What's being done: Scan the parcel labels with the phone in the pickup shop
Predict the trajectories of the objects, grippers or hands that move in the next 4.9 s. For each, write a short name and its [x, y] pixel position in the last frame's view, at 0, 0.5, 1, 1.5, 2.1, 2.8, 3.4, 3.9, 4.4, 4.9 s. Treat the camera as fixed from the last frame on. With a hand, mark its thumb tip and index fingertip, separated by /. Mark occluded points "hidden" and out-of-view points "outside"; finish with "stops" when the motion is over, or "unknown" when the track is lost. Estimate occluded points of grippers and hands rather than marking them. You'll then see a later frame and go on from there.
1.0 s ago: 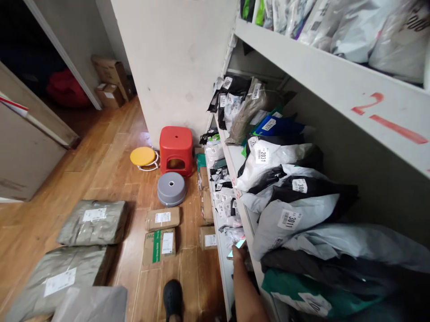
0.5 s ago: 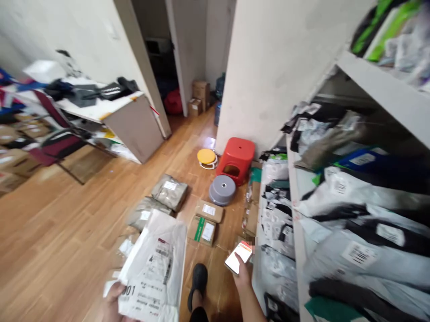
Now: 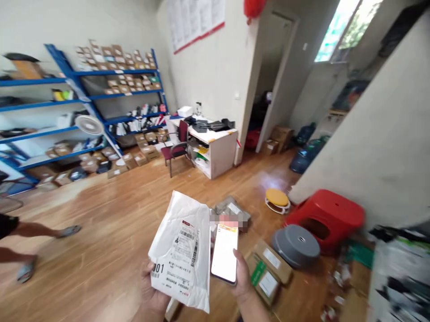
smartphone: [225, 250] [66, 267] [51, 224] [49, 186] [39, 182] [25, 184] outside outside outside outside
white plastic mailer marked 001: [183, 250] [13, 270] outside [1, 205] [6, 194] [1, 183] [14, 182] [21, 183] [33, 187] [33, 191]
left hand: [156, 263]/[157, 248] outside outside outside outside outside outside outside outside/[8, 181] outside/[6, 183]
right hand: [232, 248]/[219, 241] [67, 260]/[71, 256] [48, 213]/[53, 222] [50, 176]/[57, 183] [34, 174]/[54, 177] [26, 179]/[35, 179] outside outside outside [15, 173]/[7, 180]

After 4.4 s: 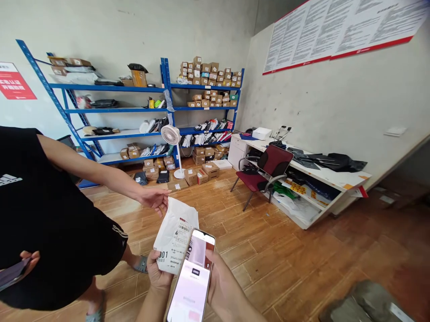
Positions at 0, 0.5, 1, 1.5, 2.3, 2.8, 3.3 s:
smartphone: [191, 279] [205, 285] [222, 282] [239, 279] [272, 204] [286, 187] [273, 186]
white plastic mailer marked 001: [175, 235] [177, 242] [121, 248] hidden hidden hidden hidden
right hand: [204, 249]/[194, 244] [213, 240]/[194, 246] unknown

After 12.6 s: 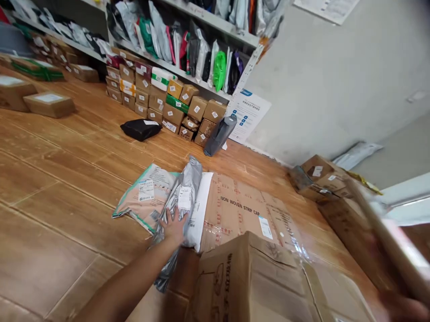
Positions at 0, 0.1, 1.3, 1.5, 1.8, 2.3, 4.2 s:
smartphone: [283, 243] [280, 233] [178, 213] [179, 215] [181, 214] [154, 223] [129, 268]
long grey plastic parcel: [179, 215] [177, 214] [163, 204] [163, 204] [163, 204] [164, 198] [168, 199]
left hand: [184, 241]/[188, 214] [183, 241]/[186, 213] [162, 228]/[166, 204] [162, 229]/[166, 203] [162, 229]/[166, 203] [164, 216]/[164, 204] [164, 223]/[164, 203]

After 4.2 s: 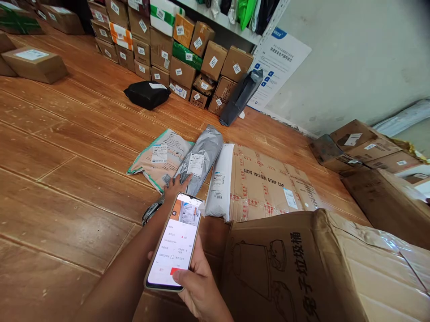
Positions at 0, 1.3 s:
smartphone: [176, 243] [240, 263]
right hand: [170, 280]/[185, 225] [251, 281]/[232, 237]

